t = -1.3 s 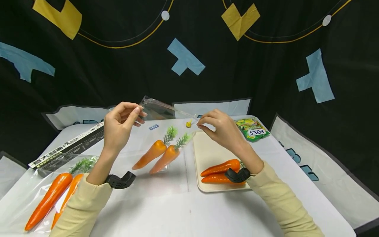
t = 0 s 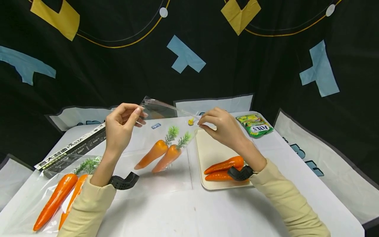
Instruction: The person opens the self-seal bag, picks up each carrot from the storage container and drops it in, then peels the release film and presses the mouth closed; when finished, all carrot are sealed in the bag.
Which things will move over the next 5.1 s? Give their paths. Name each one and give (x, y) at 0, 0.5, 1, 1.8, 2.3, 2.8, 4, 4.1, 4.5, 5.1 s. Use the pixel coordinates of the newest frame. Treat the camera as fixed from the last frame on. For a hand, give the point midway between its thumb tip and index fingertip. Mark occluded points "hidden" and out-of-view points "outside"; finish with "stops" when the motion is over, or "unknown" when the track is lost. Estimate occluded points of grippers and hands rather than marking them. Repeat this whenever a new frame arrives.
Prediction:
clear self-seal bag with two carrots: (162, 145) (161, 147) (155, 148) (154, 151) (154, 152) (152, 152) (147, 151) (147, 151) (145, 151) (143, 150)
thin release film strip: (173, 107) (172, 108) (168, 109) (171, 113) (170, 114) (169, 115) (192, 118) (193, 118) (203, 119) (211, 123)
left hand: (137, 109) (136, 110) (138, 112) (143, 115) (144, 116) (141, 116) (127, 114) (126, 114) (122, 112) (118, 111)
right hand: (196, 126) (195, 127) (186, 122) (151, 106) (159, 104) (169, 105) (209, 114) (212, 115) (223, 118) (234, 122)

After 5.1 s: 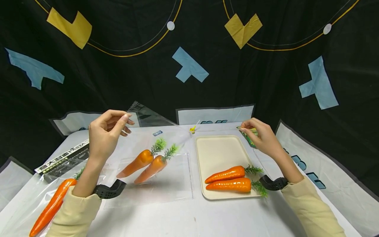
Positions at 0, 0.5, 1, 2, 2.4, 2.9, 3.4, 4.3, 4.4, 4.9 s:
clear self-seal bag with two carrots: (147, 154) (146, 153) (145, 153) (128, 153) (129, 156) (131, 157) (133, 158) (144, 155) (145, 156) (149, 155)
thin release film strip: (213, 130) (220, 133) (225, 136) (240, 139) (253, 139) (274, 141) (279, 151) (265, 167) (265, 166) (262, 163)
left hand: (125, 116) (122, 114) (120, 114) (107, 116) (105, 118) (108, 120) (111, 120) (120, 119) (121, 119) (126, 118)
right hand: (236, 130) (242, 133) (248, 136) (264, 138) (276, 140) (289, 143) (292, 149) (267, 176) (267, 176) (257, 165)

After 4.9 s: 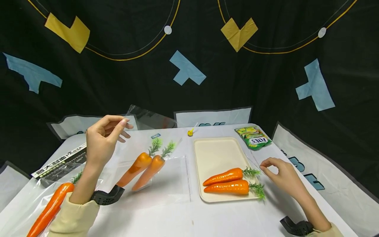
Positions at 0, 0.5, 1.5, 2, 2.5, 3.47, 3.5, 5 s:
clear self-seal bag with two carrots: (146, 157) (152, 156) (168, 159) (167, 156) (164, 166) (164, 168) (164, 168) (147, 167)
left hand: (123, 121) (134, 120) (153, 122) (136, 125) (130, 134) (132, 139) (132, 139) (110, 135)
right hand: (254, 167) (231, 158) (196, 142) (199, 136) (197, 138) (196, 142) (195, 142) (175, 135)

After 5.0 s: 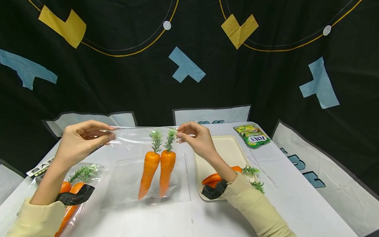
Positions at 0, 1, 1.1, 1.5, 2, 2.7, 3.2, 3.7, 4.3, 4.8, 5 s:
clear self-seal bag with two carrots: (146, 166) (118, 142) (118, 142) (119, 143) (119, 144) (119, 150) (117, 153) stops
left hand: (108, 134) (89, 111) (90, 111) (93, 112) (98, 115) (98, 121) (100, 123) (105, 122) (143, 144) (169, 175) (171, 179)
right hand: (174, 133) (142, 118) (142, 118) (141, 118) (145, 119) (142, 131) (147, 136) (155, 136) (170, 150) (184, 160) (186, 160)

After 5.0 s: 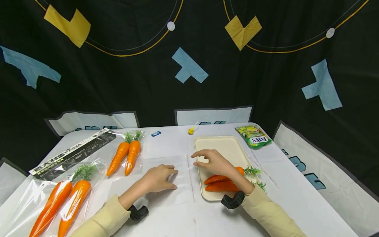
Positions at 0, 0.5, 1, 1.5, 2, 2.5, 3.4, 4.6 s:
clear self-seal bag: (151, 182) (149, 190) (163, 184) (165, 180) (166, 173) (167, 168) (164, 172) (164, 172)
left hand: (173, 179) (173, 183) (175, 171) (176, 163) (176, 155) (174, 148) (165, 149) (170, 154)
right hand: (188, 160) (189, 161) (186, 167) (189, 163) (194, 160) (190, 157) (191, 167) (223, 164)

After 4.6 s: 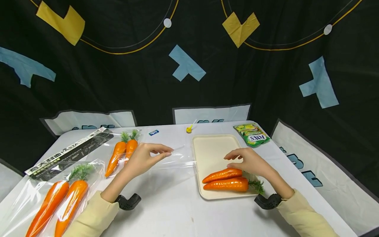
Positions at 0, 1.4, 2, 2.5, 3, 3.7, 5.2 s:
orange carrot with green top: (225, 174) (220, 157) (192, 162) (176, 170) (173, 175) (174, 174) (157, 177)
left hand: (167, 153) (169, 154) (171, 156) (173, 158) (173, 160) stops
right hand: (221, 163) (227, 155) (200, 158) (184, 165) (182, 170) (203, 169) (187, 167)

